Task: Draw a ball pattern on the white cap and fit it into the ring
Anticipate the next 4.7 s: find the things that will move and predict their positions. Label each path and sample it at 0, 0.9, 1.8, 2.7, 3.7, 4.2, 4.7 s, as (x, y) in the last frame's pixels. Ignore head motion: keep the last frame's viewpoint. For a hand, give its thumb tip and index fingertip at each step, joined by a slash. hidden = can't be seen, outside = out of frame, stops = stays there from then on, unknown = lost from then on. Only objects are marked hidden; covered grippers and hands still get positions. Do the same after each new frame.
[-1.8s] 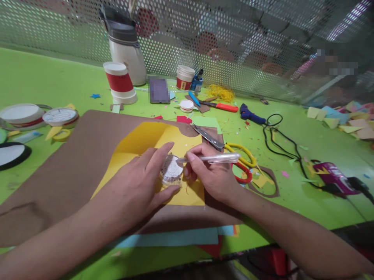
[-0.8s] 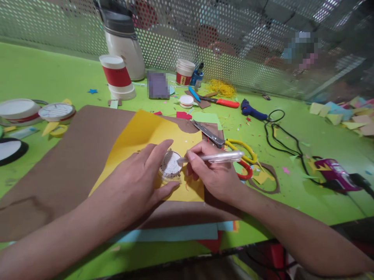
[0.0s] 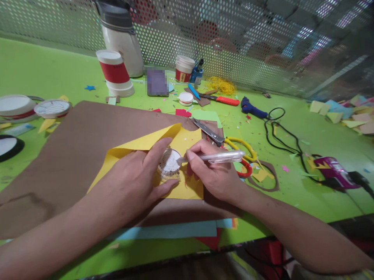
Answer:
silver pen: (212, 158) (188, 160) (190, 163) (183, 164) (190, 167) (204, 156) (199, 159)
clear plastic protractor: (168, 167) (152, 157) (151, 167) (149, 167) (151, 172) stops
left hand: (174, 176)/(167, 143) (156, 164)/(149, 118) (158, 177)/(159, 132) (153, 179)/(156, 142) (158, 182)/(160, 145) (159, 185)/(159, 147) (159, 185)/(158, 150)
right hand: (185, 155)/(189, 164) (170, 177)/(165, 150) (177, 173)/(173, 157) (164, 172)/(167, 156) (170, 169)/(171, 154) (179, 155)/(173, 159) (174, 158)/(170, 163)

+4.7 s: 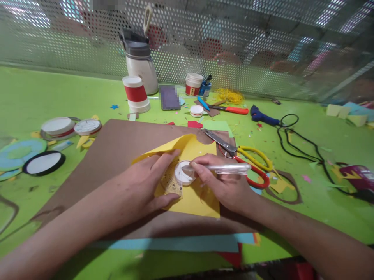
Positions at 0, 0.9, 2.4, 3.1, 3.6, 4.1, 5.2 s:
silver pen: (217, 169) (214, 172) (217, 174) (218, 174) (222, 172) (219, 174) (228, 166)
right hand: (193, 168)/(189, 172) (191, 172)/(187, 175) (193, 173)/(189, 178) (194, 173)/(191, 181) (196, 172)/(192, 177) (194, 173)/(190, 180) (204, 164)/(196, 163)

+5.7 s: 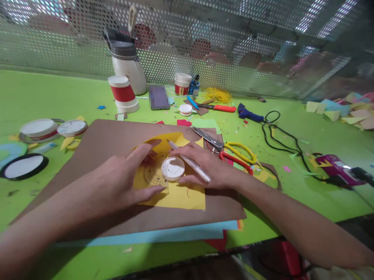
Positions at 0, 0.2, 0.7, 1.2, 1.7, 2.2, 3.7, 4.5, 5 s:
silver pen: (189, 161) (186, 164) (193, 169) (192, 173) (205, 162) (211, 155) (207, 156) (204, 161) (203, 161)
right hand: (176, 182)/(169, 159) (171, 182)/(169, 161) (174, 190)/(177, 164) (173, 179)/(175, 166) (189, 162)/(180, 156) (187, 159)/(184, 163) (184, 158)/(184, 163) (180, 162)/(179, 167) (180, 162)/(179, 167)

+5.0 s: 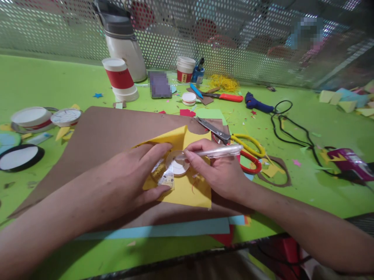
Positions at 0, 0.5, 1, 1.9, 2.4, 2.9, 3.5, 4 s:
left hand: (168, 184)/(170, 155) (166, 182)/(169, 153) (165, 183)/(170, 152) (166, 183)/(169, 152) (168, 184)/(168, 160) (169, 185)/(168, 161) (168, 183)/(167, 162) (168, 183)/(164, 166)

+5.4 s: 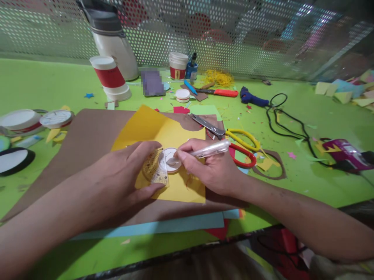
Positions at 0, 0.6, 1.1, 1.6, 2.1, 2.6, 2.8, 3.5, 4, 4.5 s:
silver pen: (199, 153) (199, 153) (202, 150) (200, 154) (205, 147) (198, 152) (201, 152) (184, 152) (185, 151) (183, 165)
clear plastic protractor: (157, 170) (157, 169) (157, 169) (157, 170) (157, 169) (157, 169) (157, 170) (152, 165) (151, 162) (152, 177)
left hand: (161, 180)/(159, 156) (160, 180)/(157, 162) (160, 178)/(155, 161) (159, 180)/(153, 164) (160, 178)/(155, 161) (159, 180)/(154, 163) (161, 182)/(154, 163) (162, 180)/(151, 153) (157, 178)/(148, 152) (155, 191)/(156, 159)
right hand: (177, 155)/(177, 164) (177, 154)/(176, 163) (179, 151)/(178, 161) (177, 156)/(176, 165) (183, 147)/(182, 157) (177, 154)/(175, 163) (180, 153)/(179, 164) (172, 173)/(164, 150) (166, 173)/(171, 149) (171, 175)/(167, 163)

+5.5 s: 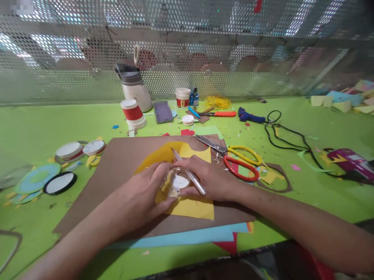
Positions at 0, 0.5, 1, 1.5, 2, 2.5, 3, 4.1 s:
silver pen: (189, 172) (190, 169) (192, 175) (202, 168) (195, 172) (194, 173) (196, 174) (207, 161)
clear plastic protractor: (171, 185) (172, 186) (165, 185) (167, 185) (164, 184) (166, 186) (175, 185) (179, 181)
left hand: (177, 194)/(173, 176) (175, 197)/(172, 174) (170, 198)/(169, 170) (172, 199)/(170, 172) (170, 197)/(166, 171) (173, 200)/(169, 175) (182, 195)/(175, 171) (188, 191)/(174, 165)
right hand: (177, 197)/(170, 169) (179, 194)/(172, 166) (181, 191)/(174, 174) (189, 181)/(183, 167) (184, 190)/(179, 170) (184, 188)/(178, 171) (185, 189)/(180, 170) (194, 167)/(186, 161)

